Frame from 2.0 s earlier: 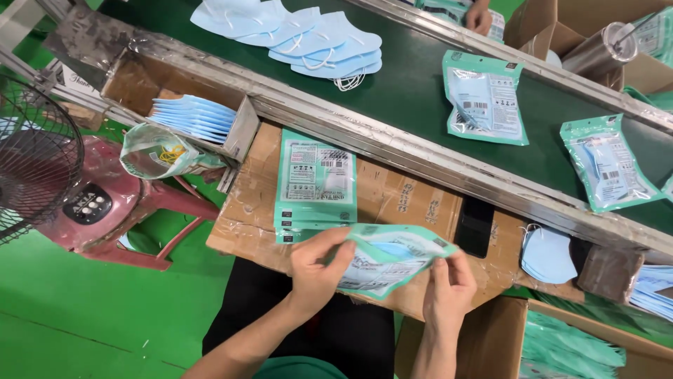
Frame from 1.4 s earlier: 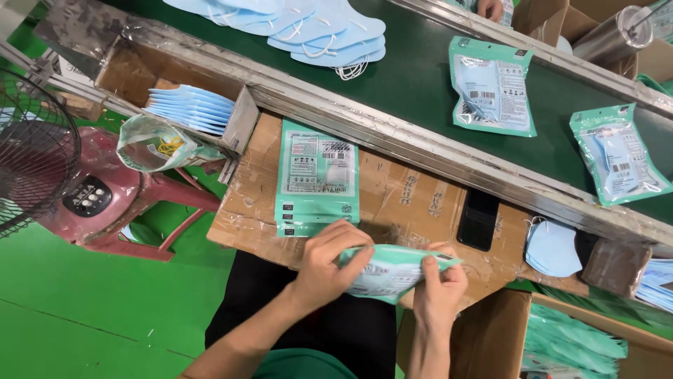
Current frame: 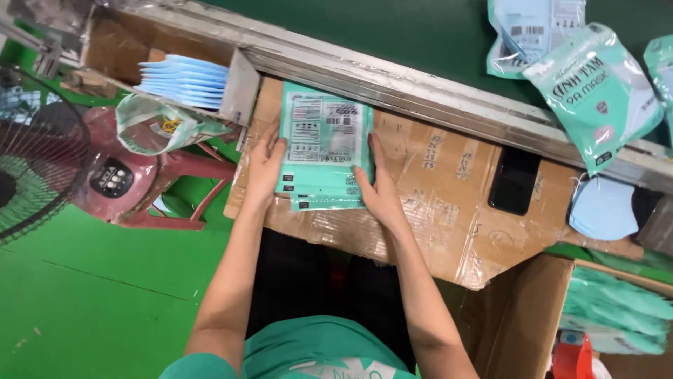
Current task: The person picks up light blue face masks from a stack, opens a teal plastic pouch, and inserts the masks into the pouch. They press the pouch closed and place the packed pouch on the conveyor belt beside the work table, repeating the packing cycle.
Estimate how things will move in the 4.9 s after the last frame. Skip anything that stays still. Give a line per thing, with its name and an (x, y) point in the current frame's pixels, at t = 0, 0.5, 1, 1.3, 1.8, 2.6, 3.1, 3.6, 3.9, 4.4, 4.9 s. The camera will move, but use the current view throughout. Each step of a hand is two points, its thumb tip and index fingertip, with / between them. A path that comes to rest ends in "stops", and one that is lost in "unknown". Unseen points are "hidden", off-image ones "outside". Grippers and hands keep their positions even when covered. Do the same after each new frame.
stack of empty teal pouches: (325, 145) (332, 145) (328, 161) (358, 208) (370, 244) (318, 274) (329, 202) (336, 139) (333, 146) (339, 144) (339, 144)
left hand: (288, 142)/(281, 121) (302, 153)/(280, 129) (302, 158)/(306, 148) (326, 202)/(339, 194) (343, 225)/(360, 217) (293, 258)/(305, 240) (303, 200)/(304, 175) (315, 131)/(314, 117) (302, 134)/(281, 115) (330, 114)/(300, 64) outside
right hand: (356, 169)/(376, 136) (358, 173)/(381, 142) (373, 185)/(380, 158) (371, 194)/(375, 175) (411, 182)/(416, 187) (178, 114)/(156, 104) (382, 116)/(374, 111) (403, 162)/(399, 155) (395, 157)/(398, 140) (398, 153)/(397, 140) (424, 173)/(422, 162)

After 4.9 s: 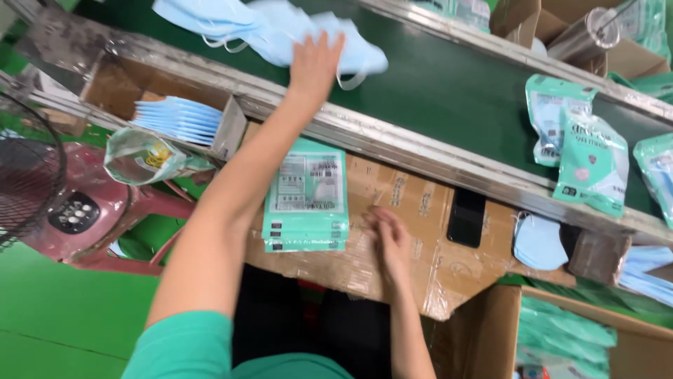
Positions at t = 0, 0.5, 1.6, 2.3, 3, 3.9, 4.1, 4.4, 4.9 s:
bunch of light blue masks: (331, 47) (440, 272) (423, 248) (343, 253) (358, 255) (348, 202) (350, 222) (349, 270) (351, 275)
teal plastic mask pouch: hidden hidden hidden (311, 185) (336, 212) (339, 201) (351, 210) (357, 269) (357, 281)
left hand: (334, 63)/(344, 40) (410, 281)/(428, 229) (401, 260)/(399, 221) (308, 238)/(314, 227) (346, 260)/(345, 257) (331, 277)/(329, 257) (318, 300)/(318, 271) (332, 265)/(345, 251) (297, 258)/(304, 242)
right hand: (383, 221)/(380, 210) (414, 272)/(428, 243) (420, 266)/(430, 249) (367, 254)/(376, 240) (366, 251)/(378, 241) (362, 251)/(356, 242) (376, 261)/(386, 245) (371, 283)/(384, 277) (412, 280)/(416, 276)

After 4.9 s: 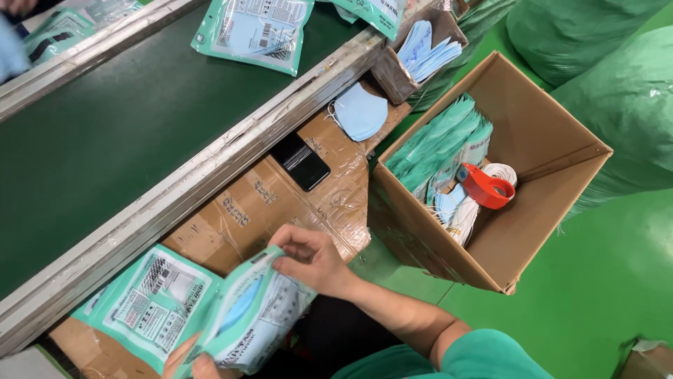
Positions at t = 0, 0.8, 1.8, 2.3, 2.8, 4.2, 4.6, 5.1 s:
teal plastic mask pouch: (250, 314) (255, 334) (365, 235) outside outside stops
left hand: (210, 349)/(209, 324) (222, 345)/(221, 335) (304, 269)/(301, 255) (301, 73)/(255, 37) (325, 74)/(290, 36) (323, 84)/(293, 48) stops
right hand: (275, 264)/(273, 259) (267, 304)/(269, 297) (350, 250)/(351, 240) (484, 19)/(503, 23) (508, 15)/(524, 15) outside outside (494, 0)/(492, 9)

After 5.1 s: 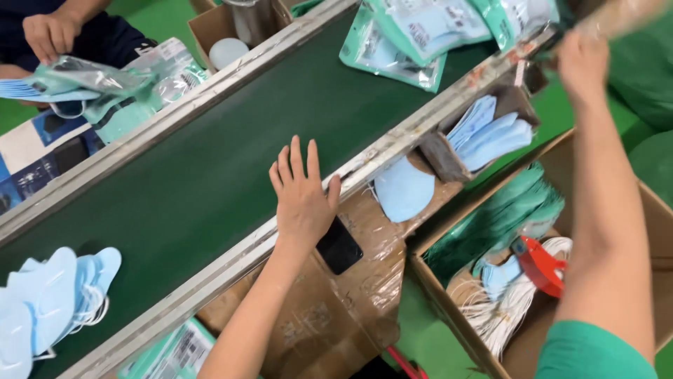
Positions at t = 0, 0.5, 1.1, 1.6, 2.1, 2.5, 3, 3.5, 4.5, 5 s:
bunch of light blue masks: (63, 295) (63, 295) (63, 295) (19, 251) (272, 345) (285, 318) (281, 326) (293, 282) (236, 363) (222, 362)
left hand: (339, 177)/(312, 142) (332, 169)/(306, 136) (291, 167)/(284, 138) (83, 218)/(48, 202) (260, 367)/(243, 359) (300, 333)/(242, 297) (299, 331)/(246, 296) (285, 308)/(249, 280) outside outside
right hand: (592, 54)/(587, 63) (631, 60)/(621, 56) (478, 124)/(486, 111) (295, 312)/(275, 294) (299, 299)/(287, 292) (287, 335)/(288, 265) (280, 347)/(285, 268) (322, 273)/(318, 256) (238, 338)/(230, 314) (236, 341)/(237, 332)

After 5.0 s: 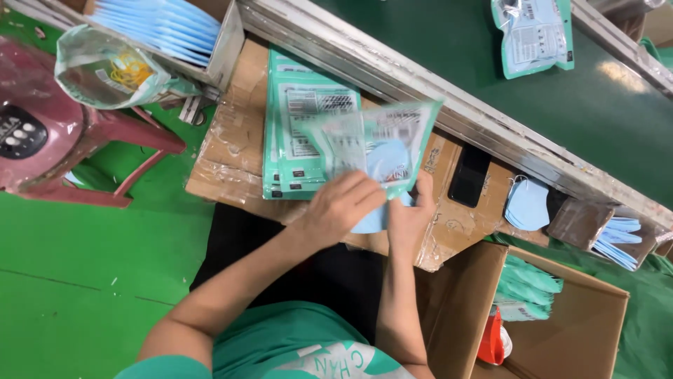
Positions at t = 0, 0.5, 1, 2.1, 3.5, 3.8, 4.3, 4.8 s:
bunch of light blue masks: (381, 184) (388, 182) (411, 168) (412, 243) hidden hidden hidden hidden
teal plastic mask pouch: (370, 145) (380, 139) (407, 165) (412, 235) outside stops
left hand: (369, 203)/(377, 191) (366, 188)/(363, 176) (405, 257)/(406, 254) (391, 215)/(391, 214) outside/(512, 353) (355, 176)/(342, 133) (309, 108)/(283, 57) outside
right hand: (391, 183)/(400, 179) (394, 198)/(398, 185) (418, 208)/(425, 199) (437, 223)/(436, 225) (428, 166)/(433, 149) (404, 152)/(407, 131) (390, 163)/(382, 149) (411, 170)/(420, 155)

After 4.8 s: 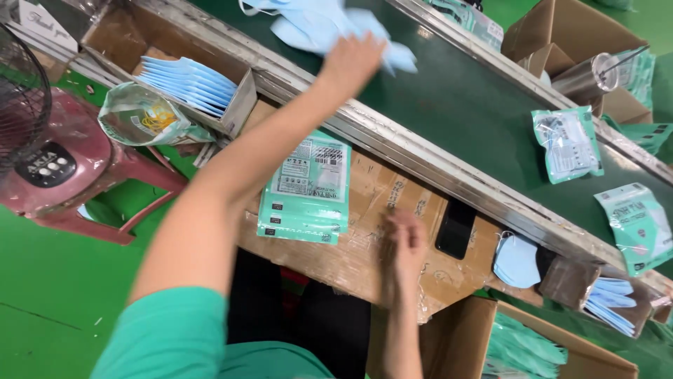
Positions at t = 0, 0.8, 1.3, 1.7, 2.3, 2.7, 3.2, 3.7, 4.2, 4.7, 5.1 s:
bunch of light blue masks: (342, 32) (415, 260) (403, 271) (416, 259) (466, 284) (361, 249) (352, 250) (363, 260) (382, 224) (382, 246) (381, 270)
teal plastic mask pouch: hidden hidden hidden hidden (314, 181) (316, 173) (344, 190) (372, 199) (374, 199) (370, 247) (371, 266)
left hand: (374, 63)/(381, 51) (392, 275)/(402, 218) (389, 283)/(397, 226) (390, 272)/(390, 226) (315, 218)/(320, 210) (318, 205)/(320, 200) (333, 217)/(338, 208) (352, 235)/(346, 222) (361, 242)/(358, 230) (380, 288)/(387, 272) (341, 254)/(347, 244)
right hand: (401, 224)/(410, 210) (403, 270)/(450, 244) (386, 275)/(442, 247) (428, 267)/(428, 255) (441, 264)/(438, 257) (388, 230)/(376, 218) (357, 240)/(365, 234) (379, 244)/(399, 227) (373, 259)/(368, 248) (391, 273)/(401, 265) (420, 276)/(435, 266)

